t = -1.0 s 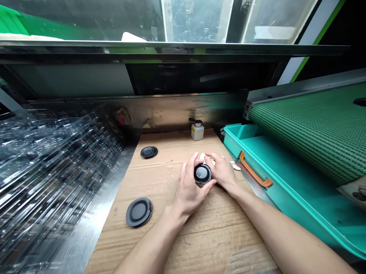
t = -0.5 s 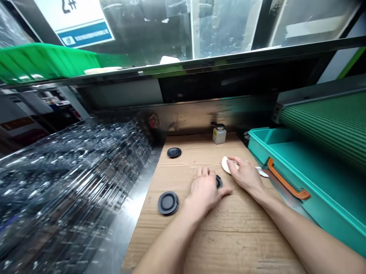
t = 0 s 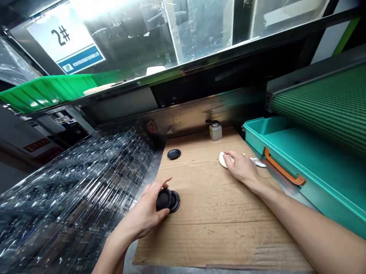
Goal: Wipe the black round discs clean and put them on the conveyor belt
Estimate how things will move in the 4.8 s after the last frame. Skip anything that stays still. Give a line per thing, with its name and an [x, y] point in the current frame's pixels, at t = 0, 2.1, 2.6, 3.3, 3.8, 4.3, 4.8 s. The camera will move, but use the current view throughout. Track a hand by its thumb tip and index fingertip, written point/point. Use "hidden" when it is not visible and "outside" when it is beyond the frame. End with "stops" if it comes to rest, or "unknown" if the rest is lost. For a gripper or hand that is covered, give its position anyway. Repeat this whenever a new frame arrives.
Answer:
black round disc: [164, 200] hidden hidden [164, 184] stops
black round disc: outside outside outside [199, 163] [199, 162] [201, 163] [201, 165]
white half-round wiping pad: [224, 159] hidden hidden [220, 161] [215, 161] [204, 158] [205, 159]

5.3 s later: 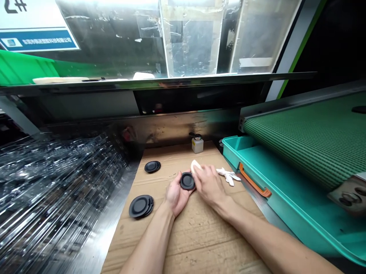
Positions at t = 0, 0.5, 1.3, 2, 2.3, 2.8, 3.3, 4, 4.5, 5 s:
white half-round wiping pad: [196, 167] [189, 182] [190, 185] [191, 169] [198, 179] [196, 194] [192, 183] [204, 174] [191, 185] [194, 188]
left hand: [181, 173]/[189, 171] [181, 171]/[189, 168] [185, 172]/[193, 170] [184, 173]/[192, 172] [179, 172]/[188, 171] [185, 173]/[193, 171] [185, 173]/[193, 172] [184, 175]/[192, 171] [188, 174]/[197, 171] [189, 174]/[197, 172]
right hand: [194, 179]/[191, 169] [188, 189]/[186, 180] [191, 181]/[192, 179] [194, 173]/[194, 169] [199, 173]/[198, 172] [192, 184]/[192, 187] [195, 174]/[194, 176] [205, 169]/[204, 168] [195, 177]/[195, 173] [195, 183]/[191, 184]

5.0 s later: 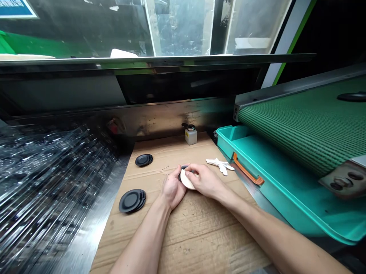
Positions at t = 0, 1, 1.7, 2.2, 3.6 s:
black round disc: [184, 171] [185, 177] [195, 178] [199, 180] [140, 159]
white half-round wiping pad: [187, 180] [196, 161] [197, 163] [197, 163] [198, 168]
left hand: [182, 166]/[190, 164] [179, 165]/[190, 165] [207, 184]/[192, 162] [210, 189]/[191, 160] [147, 164]/[143, 155]
right hand: [188, 175]/[184, 176] [199, 160]/[196, 156] [200, 163]/[199, 161] stops

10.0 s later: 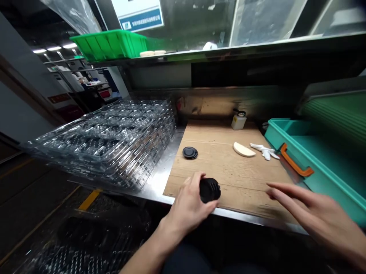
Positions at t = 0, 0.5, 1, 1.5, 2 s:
stack of black round discs: [209, 190] [213, 178] [208, 176] [213, 178] [203, 169]
left hand: [215, 202]/[208, 177] [218, 187]/[212, 170] [216, 181]/[207, 166] [218, 185]/[215, 168] [193, 161]/[203, 162]
right hand: [272, 194]/[273, 188] [223, 155]/[220, 154] stops

